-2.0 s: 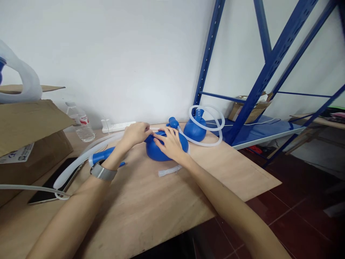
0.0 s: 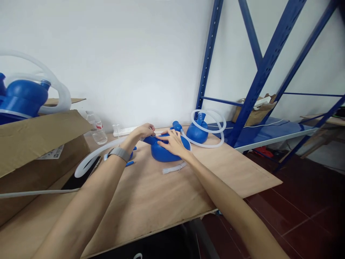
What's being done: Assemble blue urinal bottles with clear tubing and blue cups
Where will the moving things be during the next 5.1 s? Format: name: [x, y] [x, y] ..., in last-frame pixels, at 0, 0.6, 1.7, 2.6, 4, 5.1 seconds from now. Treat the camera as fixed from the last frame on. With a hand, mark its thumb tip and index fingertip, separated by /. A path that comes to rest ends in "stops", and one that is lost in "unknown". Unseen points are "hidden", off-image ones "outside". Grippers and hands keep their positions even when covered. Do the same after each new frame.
blue urinal bottle with white cap: [166, 151] [166, 150] [167, 151] [168, 150] [169, 142] [167, 140]
blue cup with handle: [130, 155] [130, 155] [130, 155] [130, 155] [122, 155] [124, 160]
long clear corrugated tube: [179, 168] [179, 168] [179, 168] [179, 168] [179, 168] [182, 147]
left hand: [155, 137]/[154, 133] [153, 137]/[153, 133] [157, 135]/[156, 133] [154, 135]/[151, 137] [126, 159]/[125, 150] [130, 166]/[127, 153]
right hand: [157, 142]/[156, 137] [156, 138]/[154, 139] [155, 136]/[156, 135] [157, 137]/[157, 138] [162, 124]/[162, 124] [165, 154]/[164, 155]

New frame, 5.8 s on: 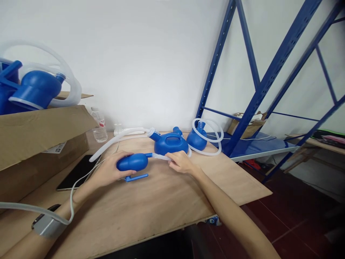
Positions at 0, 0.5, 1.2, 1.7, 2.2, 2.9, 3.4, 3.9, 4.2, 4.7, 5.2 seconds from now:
blue cup with handle: [133, 163] [135, 170] [138, 171] [138, 172] [138, 173] [136, 166] [137, 172] [141, 170] [136, 166] stops
long clear corrugated tube: [189, 153] [190, 154] [188, 157] [188, 158] [186, 159] [187, 157] [187, 157] [186, 155] [186, 149] [187, 150] [189, 153]
left hand: [137, 170]/[134, 155] [138, 178]/[137, 161] [141, 181]/[138, 164] unknown
right hand: [170, 161]/[166, 158] [161, 164]/[164, 161] [155, 170]/[156, 162] [155, 169]/[161, 165] [155, 177]/[161, 171] [155, 164]/[157, 159] [154, 173]/[161, 169] [153, 171]/[160, 167] [156, 165]/[157, 156] [159, 162]/[158, 154] [161, 161]/[156, 153]

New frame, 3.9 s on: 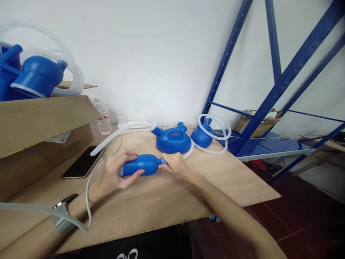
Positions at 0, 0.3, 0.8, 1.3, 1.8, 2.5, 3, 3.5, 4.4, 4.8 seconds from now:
blue cup with handle: [142, 165] [138, 160] [139, 159] [140, 160] [140, 163] [142, 166] [145, 166] [149, 169] stops
long clear corrugated tube: [190, 152] [190, 145] [191, 146] [193, 149] [191, 151] [190, 153] [190, 154] [192, 155] [192, 153] [206, 149]
left hand: [142, 169]/[137, 160] [138, 150]/[133, 154] [136, 149]/[135, 151] [138, 150]/[137, 152] [140, 158]/[137, 155] [142, 163]/[140, 158] [142, 173]/[144, 166] [140, 181]/[148, 182] [140, 177]/[147, 179] [141, 190]/[145, 188]
right hand: [154, 166]/[162, 162] [158, 160]/[160, 151] [161, 157]/[160, 149] [164, 157]/[158, 148] [161, 154]/[160, 156] [160, 159]/[157, 157] [157, 156]/[156, 159] [159, 160]/[156, 167] [160, 158]/[162, 158] [158, 159]/[163, 160]

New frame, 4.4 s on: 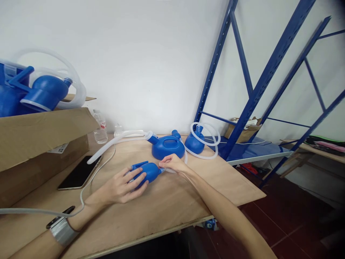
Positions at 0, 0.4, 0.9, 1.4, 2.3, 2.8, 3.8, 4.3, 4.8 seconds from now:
blue cup with handle: [147, 173] [147, 176] [144, 172] [141, 175] [127, 170] [129, 167] [133, 167] stops
long clear corrugated tube: [187, 158] [198, 154] [193, 153] [191, 156] [197, 163] [197, 164] [201, 163] stops
left hand: [139, 183]/[146, 184] [140, 196]/[144, 193] [143, 182]/[145, 172] [145, 181]/[149, 170] [148, 173]/[150, 169] [145, 172]/[152, 169] [150, 171]/[150, 170] [148, 171]/[151, 173] [150, 175]/[152, 172]
right hand: [157, 164]/[159, 164] [156, 165]/[160, 166] [152, 166]/[155, 164] [146, 181]/[147, 158] [152, 171]/[151, 175] [150, 171]/[151, 177] [149, 175]/[153, 181] stops

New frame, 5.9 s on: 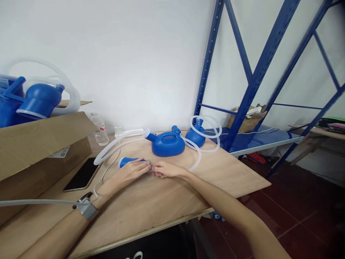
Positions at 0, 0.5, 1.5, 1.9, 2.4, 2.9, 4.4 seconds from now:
blue cup with handle: [132, 163] [133, 164] [134, 163] [135, 162] [140, 163] [141, 155] [141, 155]
long clear corrugated tube: [199, 157] [199, 158] [200, 158] [200, 158] [201, 157] [198, 154] [189, 150]
left hand: [143, 170]/[152, 171] [146, 171]/[148, 170] [144, 170]/[149, 170] [143, 168]/[148, 168] [144, 169]/[143, 154] [137, 156]/[135, 146] [139, 159]/[121, 136]
right hand: [150, 170]/[154, 175] [148, 171]/[153, 177] [148, 167]/[154, 174] [148, 166]/[155, 173] [151, 164]/[155, 172] [158, 156]/[156, 156] [144, 164]/[141, 146]

